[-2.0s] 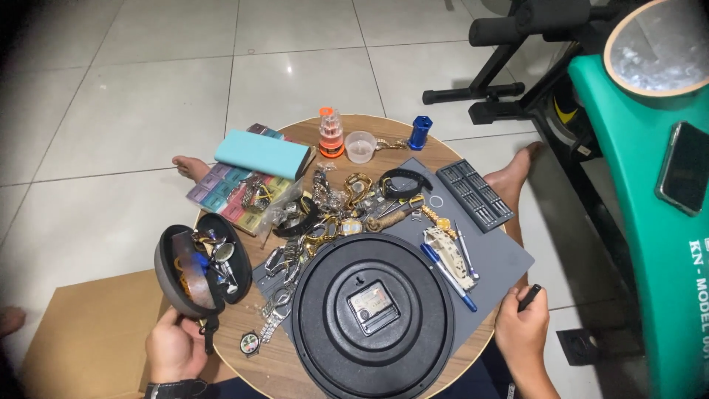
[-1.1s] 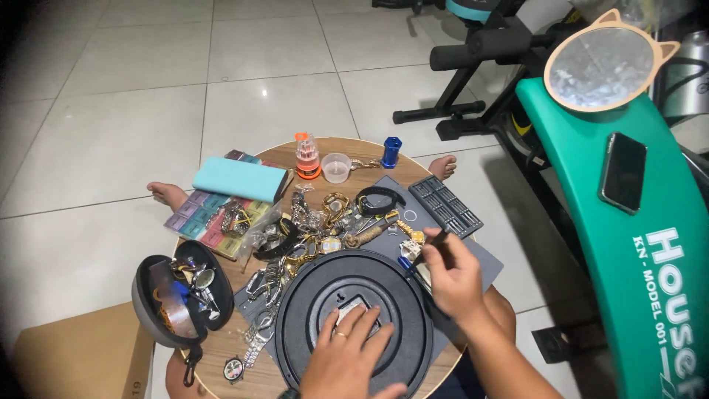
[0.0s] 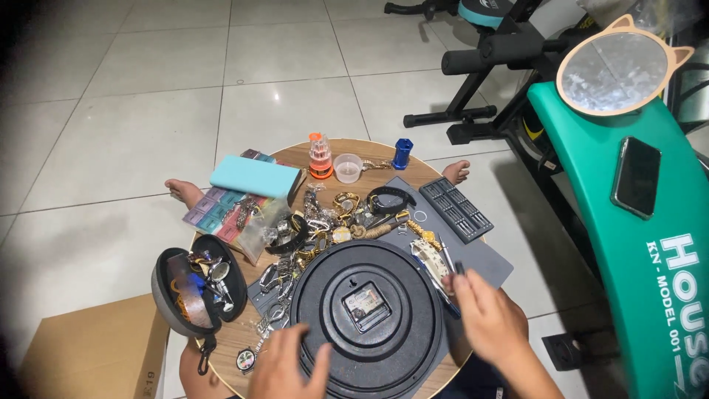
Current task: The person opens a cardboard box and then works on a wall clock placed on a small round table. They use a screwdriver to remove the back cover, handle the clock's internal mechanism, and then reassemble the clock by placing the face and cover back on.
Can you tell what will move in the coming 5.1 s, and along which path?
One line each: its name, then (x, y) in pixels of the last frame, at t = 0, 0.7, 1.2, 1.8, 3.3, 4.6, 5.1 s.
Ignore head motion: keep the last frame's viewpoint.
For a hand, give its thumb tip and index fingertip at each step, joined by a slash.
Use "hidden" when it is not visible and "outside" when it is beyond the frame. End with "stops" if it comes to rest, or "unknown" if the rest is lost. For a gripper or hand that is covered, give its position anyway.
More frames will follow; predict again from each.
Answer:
slim dark screwdriver: (461, 277) (516, 282) (513, 283) (511, 286) (434, 251) (429, 247) (424, 252)
small round wooden table: (345, 273) (343, 273) (343, 275) (339, 282) (340, 306) stops
left hand: (330, 354)/(312, 330) (171, 298)/(181, 289) (151, 299)/(181, 290) (144, 305)/(177, 288) (401, 263)/(409, 255) (415, 274)/(419, 271) (416, 277)/(419, 272)
right hand: (456, 279)/(445, 293) (498, 268)/(504, 288) (493, 271)/(502, 290) (492, 278)/(504, 299) (421, 259)/(431, 258) (421, 258)/(433, 258) (421, 259)/(425, 263)

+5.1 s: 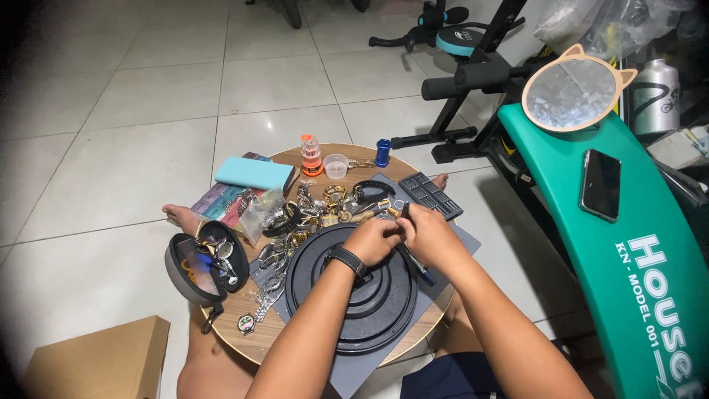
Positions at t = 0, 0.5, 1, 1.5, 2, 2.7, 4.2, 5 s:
right hand: (400, 219)/(404, 224) (400, 225)/(409, 226) (402, 224)/(407, 226) (408, 223)/(405, 210) (408, 226)/(403, 215) (406, 225)/(402, 213) (406, 225)/(402, 216) (405, 226)/(401, 205)

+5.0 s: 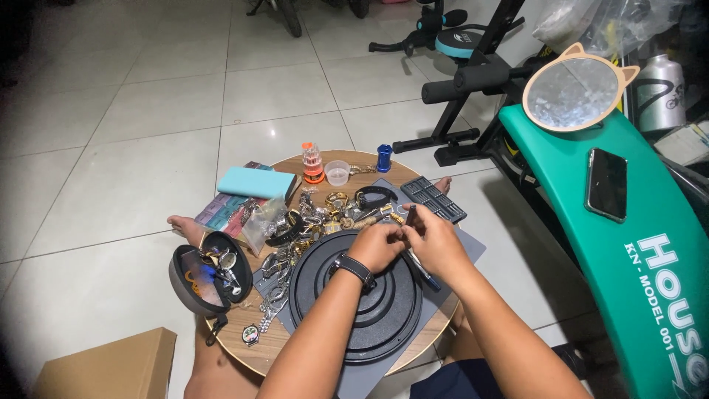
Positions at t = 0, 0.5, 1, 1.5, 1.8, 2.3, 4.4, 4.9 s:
slim dark screwdriver: (409, 218) (411, 219) (413, 222) (421, 218) (438, 216) (470, 248) (443, 267) (437, 274)
left hand: (402, 247)/(403, 244) (403, 248)/(402, 242) (395, 246)/(404, 237) (398, 247)/(406, 233) (404, 240)/(408, 234) (360, 204)/(372, 209) unknown
right hand: (405, 230)/(401, 209) (407, 230)/(403, 214) (411, 231)/(408, 213) (422, 222)/(422, 201) (439, 216)/(447, 197) (463, 247)/(469, 236) (453, 266)/(452, 256) (448, 263)/(439, 259)

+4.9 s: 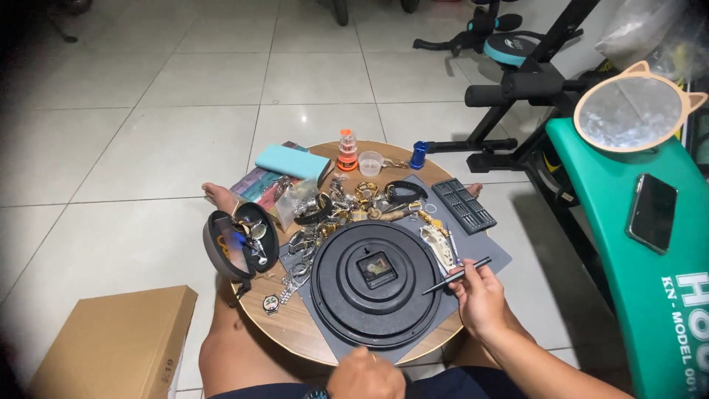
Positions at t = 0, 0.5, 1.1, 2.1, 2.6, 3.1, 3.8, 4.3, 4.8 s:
round wall clock body: (376, 282) (376, 282) (373, 282) (398, 315) (369, 292) (370, 299) stops
blue clock rim ring: hidden hidden hidden (400, 315) (371, 290) (369, 296) (386, 290) (335, 190) (341, 191)
clear round clock glass: hidden hidden hidden (396, 309) (368, 291) (370, 298) stops
slim dark screwdriver: (458, 276) (489, 293) (452, 284) (501, 288) (438, 285) (465, 308) (485, 374) stops
left hand: (398, 386)/(391, 389) (355, 371)/(358, 373) (317, 313)/(313, 291) (302, 313)/(316, 287) (307, 291)/(309, 282) (313, 355)/(328, 312) (362, 366)/(371, 356) (329, 244)/(334, 226) (320, 260)/(332, 233)
right hand: (471, 266)/(461, 261) (508, 267)/(492, 272) (434, 290)/(447, 303) (466, 297)/(490, 303) (439, 274)/(443, 272) (465, 309)/(473, 306) (484, 379)/(493, 384) stops

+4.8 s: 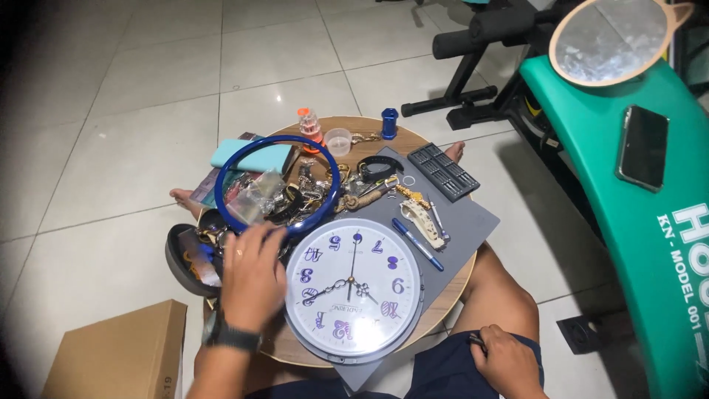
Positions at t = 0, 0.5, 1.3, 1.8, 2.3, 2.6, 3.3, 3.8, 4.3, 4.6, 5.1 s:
round wall clock body: (352, 288) (350, 292) (399, 243) (316, 325) (340, 294) (382, 225) (420, 266) (398, 289) (377, 296) (364, 292) (346, 287)
blue clock rim ring: (277, 186) (254, 191) stops
clear round clock glass: (352, 287) (350, 291) (394, 248) hidden hidden hidden (211, 323) (235, 202) (249, 197) (254, 196) (252, 188)
slim dark screwdriver: (477, 339) (481, 335) (490, 321) (452, 352) (408, 387) (487, 259) (509, 307) (496, 307) (477, 306) (461, 301) (453, 335)
left hand: (276, 263)/(283, 232) (318, 364)/(307, 338) (279, 347)/(291, 301) unknown
right hand: (478, 346)/(484, 344) (426, 302)/(425, 292) (451, 325)/(470, 281) (381, 390)/(365, 378) (386, 359)/(386, 330) (463, 249)/(452, 256) (501, 275)/(488, 273) (478, 288)/(462, 298) (458, 297)/(447, 298) (444, 289)/(433, 286) (435, 341)/(440, 338)

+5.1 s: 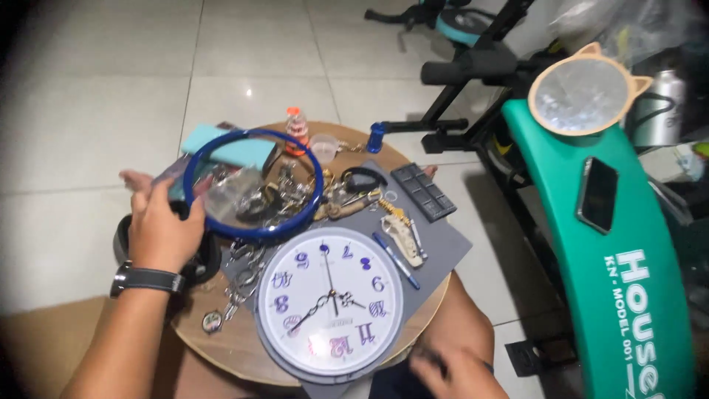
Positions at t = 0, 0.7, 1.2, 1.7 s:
slim dark screwdriver: (433, 360) (378, 392) outside hidden
left hand: (198, 206)/(176, 186) (261, 379)/(269, 368) (276, 382)/(280, 370) (274, 363)/(255, 343)
right hand: (415, 365)/(419, 362) outside outside outside

